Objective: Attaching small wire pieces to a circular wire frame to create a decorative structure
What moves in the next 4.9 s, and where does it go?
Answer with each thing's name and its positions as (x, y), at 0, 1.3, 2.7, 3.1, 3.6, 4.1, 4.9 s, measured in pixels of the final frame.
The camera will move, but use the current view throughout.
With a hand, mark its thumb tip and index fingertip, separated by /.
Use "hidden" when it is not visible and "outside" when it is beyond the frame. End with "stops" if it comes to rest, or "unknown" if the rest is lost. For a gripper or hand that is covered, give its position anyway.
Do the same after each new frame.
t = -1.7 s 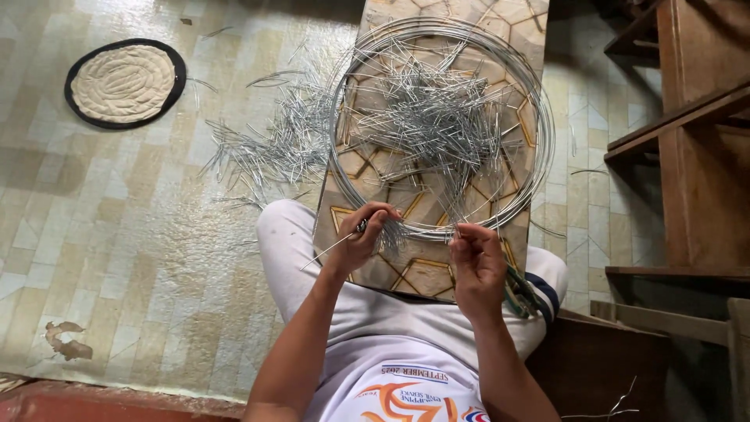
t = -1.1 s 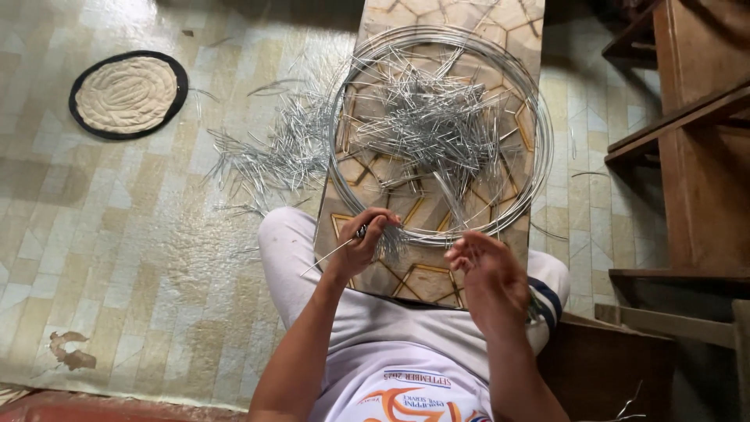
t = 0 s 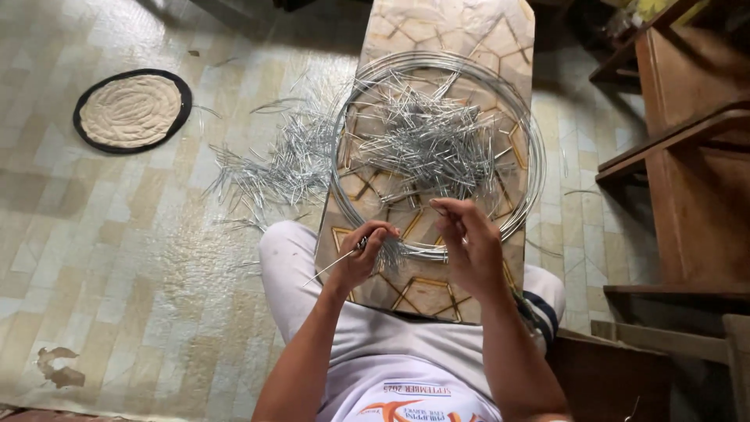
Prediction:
wire rod strung with a bunch of short wire pieces: (366, 243) (377, 256) (376, 246) (376, 244) stops
short silver wire piece: (436, 209) (398, 240) hidden hidden hidden hidden hidden
left hand: (384, 226)/(397, 230) (386, 256)/(394, 217) (394, 239)/(399, 239) (395, 237)/(399, 239) (380, 224)/(390, 231) (380, 229)/(386, 236) (394, 229)/(396, 232)
right hand: (441, 218)/(434, 203) (405, 232)/(401, 230) (437, 239)/(437, 236) (503, 210)/(506, 207) (449, 247)/(468, 224) (405, 259)/(420, 231) (399, 274)/(406, 242)

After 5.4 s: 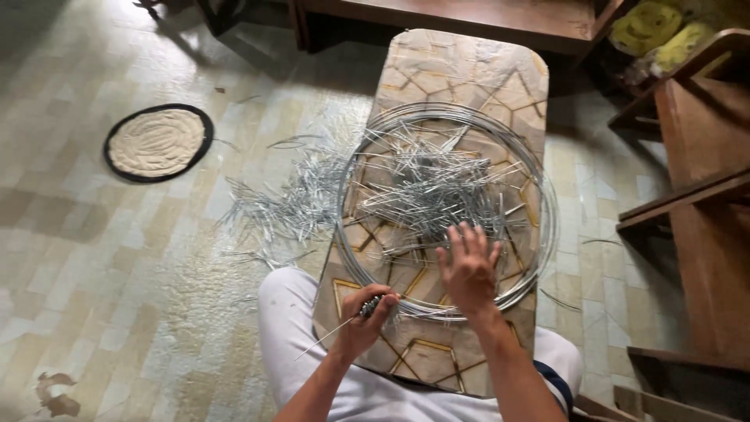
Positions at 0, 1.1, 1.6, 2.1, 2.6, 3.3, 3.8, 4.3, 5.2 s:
short silver wire piece: hidden hidden hidden hidden (433, 214) (442, 225) (399, 262) (400, 275) (405, 299)
right hand: (439, 250)/(451, 227) (437, 249)/(442, 228) (446, 258)/(453, 258) (413, 235)/(419, 227) (436, 219)/(433, 214) (452, 240)/(445, 222) (409, 270)/(398, 251) (408, 277)/(400, 262) (395, 300)/(397, 292)

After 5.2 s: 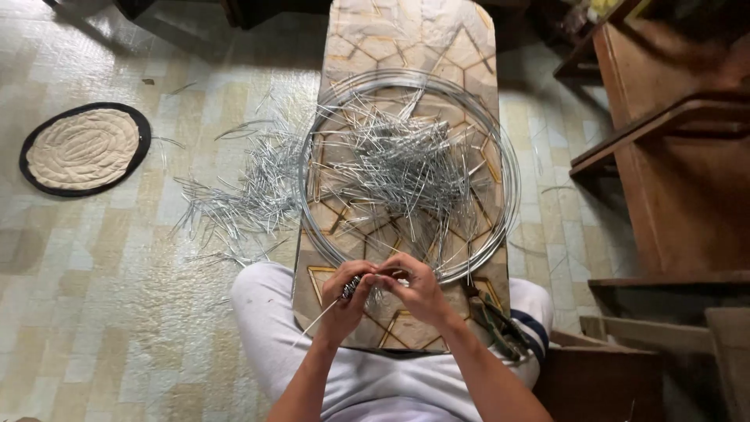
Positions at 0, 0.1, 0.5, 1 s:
short silver wire piece: (384, 273) (391, 269) (418, 217) (413, 210)
right hand: (375, 276)/(376, 268) (384, 272)/(384, 269) (411, 250)/(422, 233) (412, 223)/(427, 225)

